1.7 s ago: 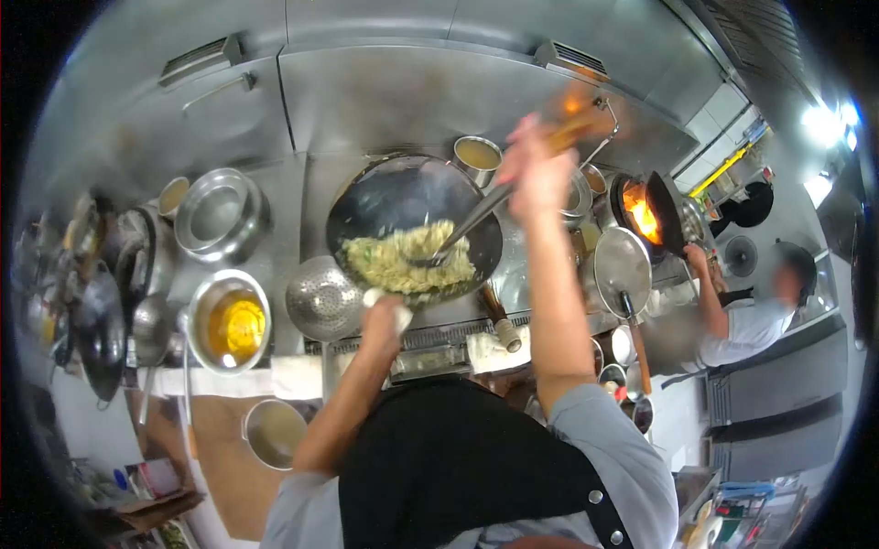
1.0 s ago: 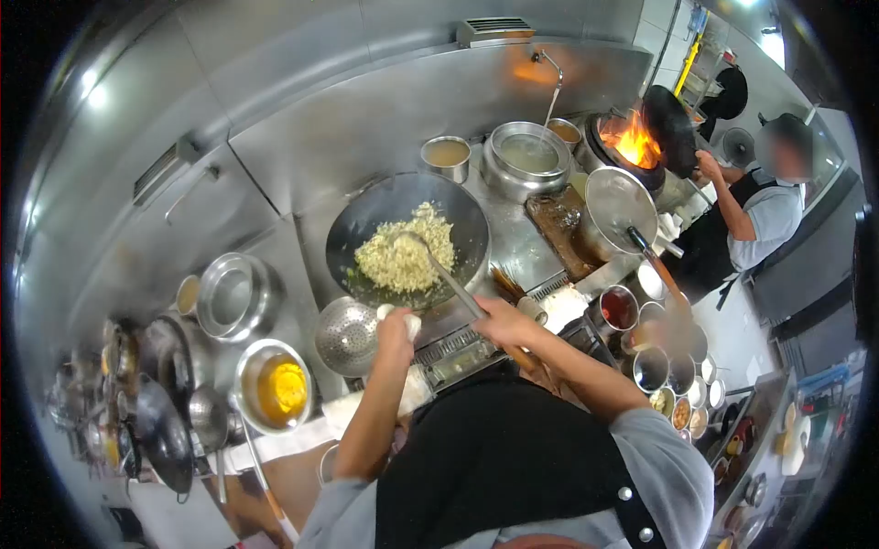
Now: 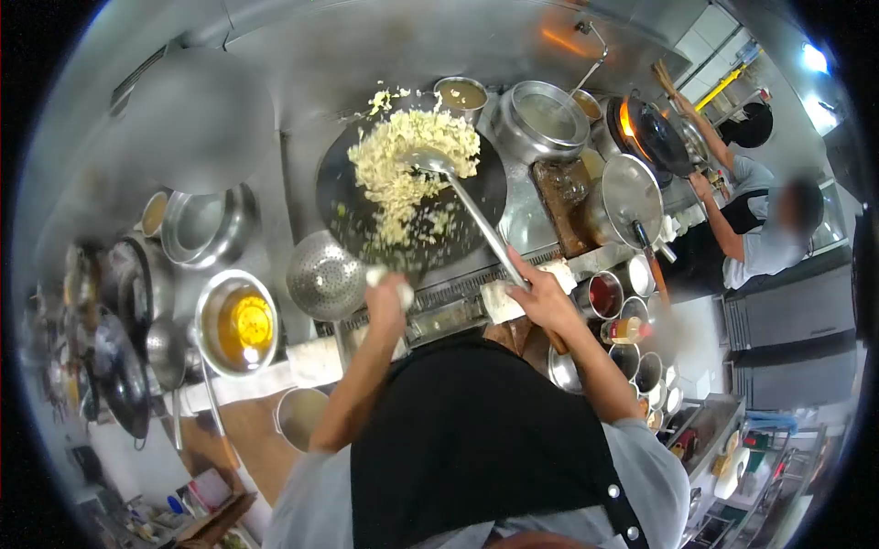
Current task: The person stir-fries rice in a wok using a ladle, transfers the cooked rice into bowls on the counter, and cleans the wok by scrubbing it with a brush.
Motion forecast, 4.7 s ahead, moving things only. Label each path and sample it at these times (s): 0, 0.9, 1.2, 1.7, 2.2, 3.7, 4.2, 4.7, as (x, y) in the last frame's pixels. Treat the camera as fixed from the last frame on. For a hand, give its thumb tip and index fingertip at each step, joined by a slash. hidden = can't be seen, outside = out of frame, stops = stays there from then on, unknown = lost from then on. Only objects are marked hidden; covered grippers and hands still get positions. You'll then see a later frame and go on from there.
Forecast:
black wok: (411, 189) (408, 185) (412, 207) (424, 198) (427, 220) (520, 453) (489, 408) (493, 410)
long metal ladle with wooden handle: (488, 233) (475, 279) (484, 231) (497, 213) (515, 269) (504, 546) (471, 493) (452, 483)
small white cloth: (393, 287) (390, 280) (403, 335) (423, 319) (400, 347) (408, 428) (409, 370) (412, 384)
left hand: (396, 274)/(395, 271) (397, 271)/(398, 271) (411, 320)/(408, 317) (427, 306)/(426, 302) (411, 338)/(398, 317) (419, 436)/(419, 429) (419, 378)/(421, 372) (423, 389)/(423, 387)
right hand: (511, 287)/(513, 244) (522, 330)/(507, 287) (516, 286)/(510, 245) (523, 269)/(525, 229) (513, 325)/(521, 291) outside (433, 502)/(459, 496) (423, 498)/(437, 489)

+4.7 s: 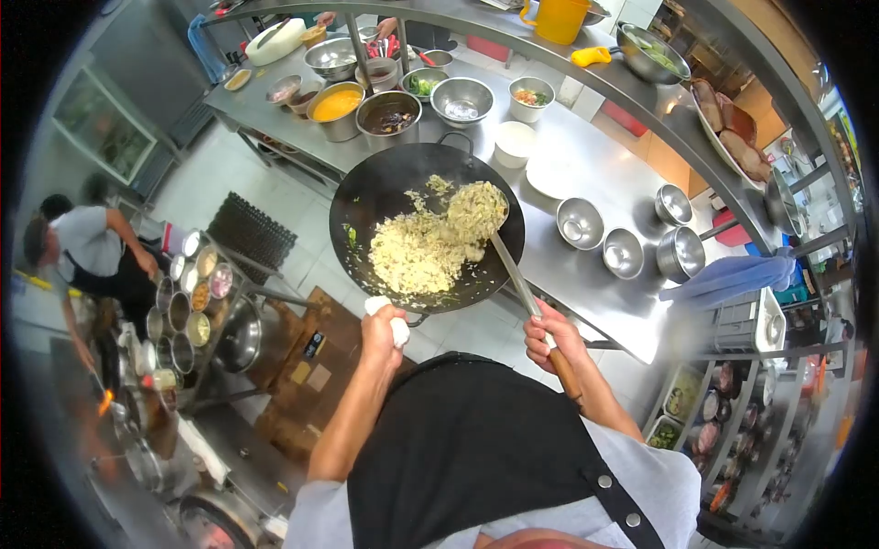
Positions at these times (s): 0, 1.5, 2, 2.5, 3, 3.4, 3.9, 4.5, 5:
black wok: (427, 228) (456, 161) (408, 123) (367, 196) (482, 175) (513, 137) (464, 187) (405, 190) (387, 209)
long metal ladle with wooden handle: (516, 279) (539, 197) (516, 102) (420, 241) (579, 186) (623, 107) (579, 138) (501, 203) (499, 205)
small white cloth: (390, 320) (416, 269) (359, 211) (322, 313) (443, 268) (492, 226) (461, 294) (397, 281) (399, 366)
left hand: (397, 308)/(394, 307) (430, 253)/(423, 255) (372, 193)/(366, 200) (336, 292)/(332, 291) (453, 256)/(448, 256) (498, 213)/(493, 215) (464, 279)/(457, 282) (402, 266)/(395, 270) (402, 345)/(393, 339)
right hand: (536, 316)/(526, 297) (576, 245)/(567, 206) (555, 142)/(538, 120) (449, 253)/(457, 256) (609, 204)/(604, 204) (633, 127)/(626, 122) (596, 169)/(594, 149) (535, 254)/(524, 220) (528, 252)/(517, 218)

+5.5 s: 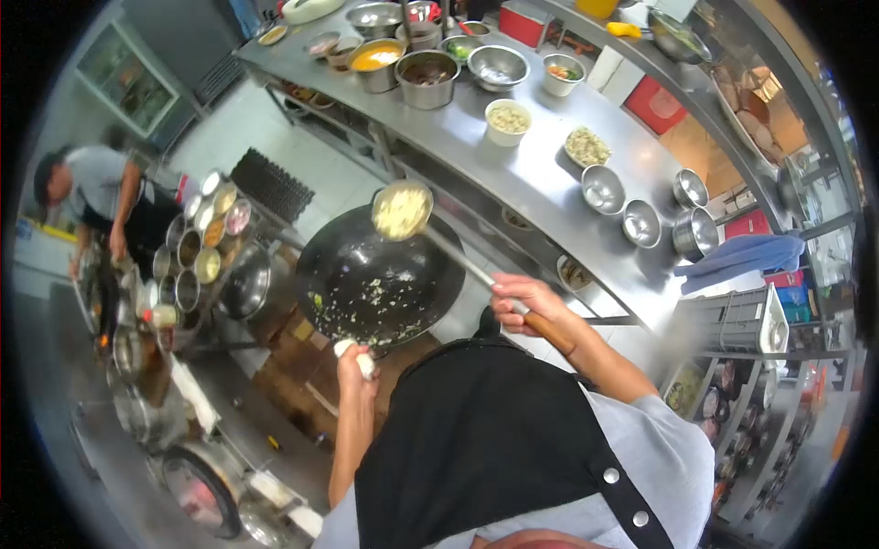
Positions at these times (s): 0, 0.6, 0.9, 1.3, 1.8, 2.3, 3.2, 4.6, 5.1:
black wok: (380, 277) (393, 213) (403, 186) (389, 143) (366, 129) (377, 124) (467, 74) (345, 381) (261, 461)
long metal ladle with wooden handle: (470, 268) (563, 136) (506, 202) (412, 121) (425, 105) (497, 142) (590, 106) (321, 335) (181, 415)
small white cloth: (357, 357) (397, 303) (397, 267) (347, 230) (317, 219) (327, 200) (489, 137) (379, 454) (302, 527)
left hand: (362, 346)/(358, 345) (403, 289)/(397, 289) (404, 253)/(399, 252) (356, 223)/(351, 219) (325, 209)/(325, 209) (335, 192)/(332, 189) (495, 125)/(486, 120) (372, 443)/(375, 444) (296, 523)/(297, 521)
right hand: (498, 288)/(487, 280) (574, 179)/(578, 148) (543, 241)/(535, 222) (441, 164)/(439, 142) (472, 145)/(464, 117) (551, 172)/(540, 148) (623, 144)/(616, 121) (378, 336)/(398, 318) (223, 423)/(218, 413)

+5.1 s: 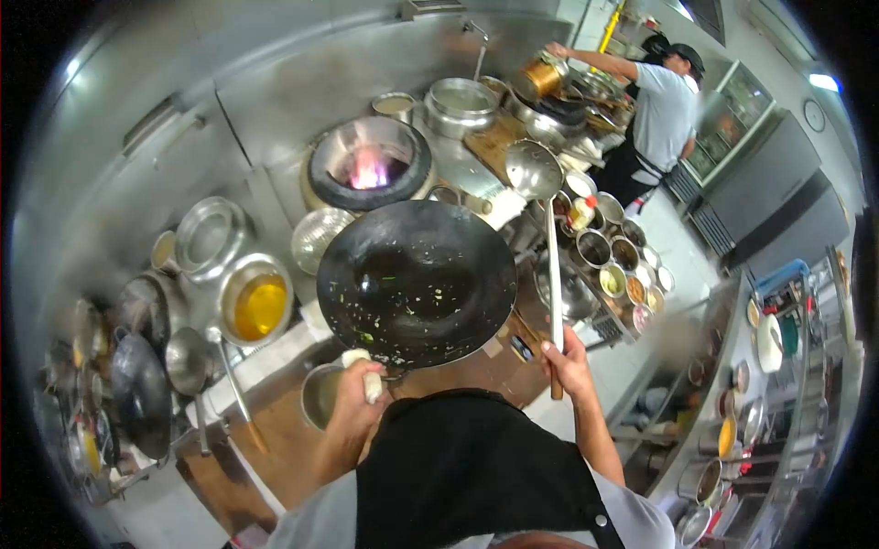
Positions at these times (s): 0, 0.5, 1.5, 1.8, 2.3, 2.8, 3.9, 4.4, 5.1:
black wok: (416, 284) (364, 209) (370, 173) stops
long metal ladle with wooden handle: (554, 268) (475, 120) (431, 110) (435, 137) (455, 99) (458, 97) (474, 108) (439, 96) (383, 143)
small white cloth: (365, 373) (352, 243) (369, 194) (361, 233) (358, 249) (370, 213) (339, 293) (381, 198) (380, 185)
left hand: (374, 369)/(373, 366) (357, 231)/(353, 236) (364, 181)/(365, 190) (367, 223)/(363, 229) (367, 241)/(354, 245) (351, 203)/(366, 207) (349, 288)/(338, 290) (372, 185)/(384, 186) (368, 174)/(389, 174)
right hand: (544, 343)/(545, 328) (495, 161)/(494, 160) (459, 125)/(458, 126) (476, 161)/(470, 161) (456, 122)/(463, 113) (466, 111)/(467, 113) (475, 131)/(475, 131) (462, 113)/(456, 113) (466, 212)/(468, 203)

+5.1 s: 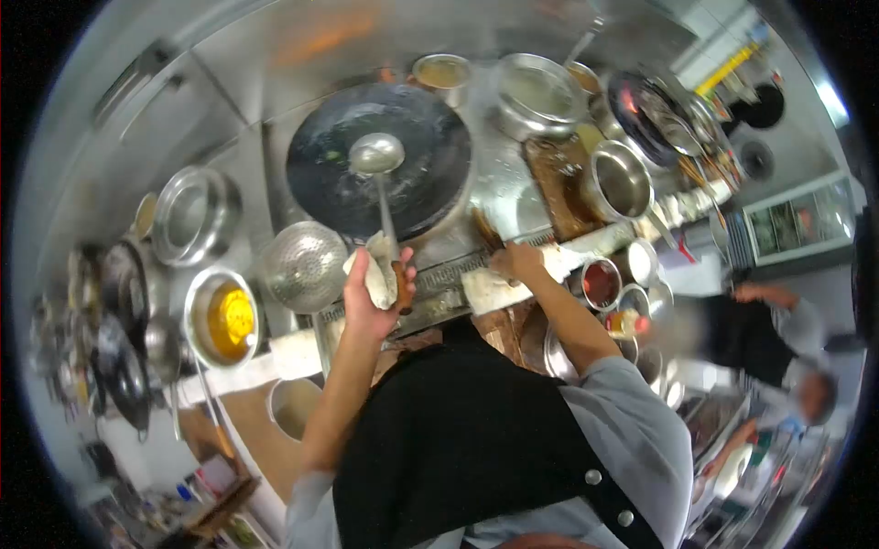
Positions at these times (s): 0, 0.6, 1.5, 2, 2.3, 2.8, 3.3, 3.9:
black wok: (379, 162) (379, 162) (379, 162) (379, 162) (379, 162) (375, 157) (375, 161) (348, 168)
long metal ladle with wooden handle: (386, 220) (362, 208) (317, 233) (320, 324) (334, 339) stops
small white cloth: (374, 272) (368, 267) (342, 310) (361, 369) (355, 293) (355, 241) (344, 245) (288, 249)
bamboo wok brush: (492, 239) (448, 129) (426, 166) (397, 200) (356, 143) (329, 137) (498, 71) (557, 257)
left hand: (357, 249)/(394, 245) (363, 247)/(382, 248) (348, 320)/(331, 305) (377, 372)/(360, 366) (350, 286)/(359, 286) (354, 225)/(358, 229) (351, 222)/(355, 229) (305, 242)/(302, 238)
right hand: (497, 266)/(503, 248) (462, 156)/(459, 130) (449, 167)/(446, 155) (418, 193)/(421, 184) (378, 157)/(377, 155) (343, 146)/(346, 142) (517, 93)/(520, 85) (566, 290)/(572, 276)

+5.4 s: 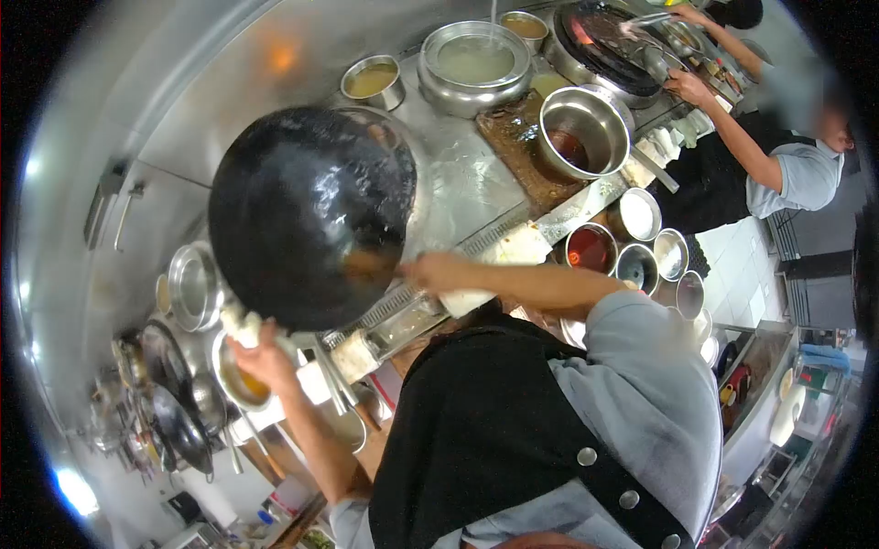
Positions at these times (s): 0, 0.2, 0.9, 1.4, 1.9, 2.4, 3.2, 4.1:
black wok: (312, 220) (313, 226) (324, 192) (324, 192) (324, 192) (324, 192) (324, 192) (315, 201)
long metal ladle with wooden handle: (335, 379) (335, 379) (335, 379) (335, 379) (332, 345) (446, 138) (475, 39) (417, 167)
small white cloth: (243, 327) (255, 322) (343, 416) (358, 462) (389, 421) (364, 382) (354, 342) (334, 320)
bamboo wok brush: (378, 269) (461, 150) (475, 232) stops
left hand: (267, 323)/(240, 321) (265, 317)/(258, 310) (353, 413)/(333, 414) (367, 466)/(362, 450) (392, 433)/(391, 407) (372, 376)/(367, 366) (337, 330)/(352, 323) (322, 306)/(331, 302)
right hand: (414, 286)/(406, 273) (476, 184)/(476, 166) (511, 392)/(504, 378) (330, 396)/(328, 393) (354, 383)/(357, 375) (441, 165)/(446, 133) (465, 58)/(467, 62) (444, 186)/(430, 186)

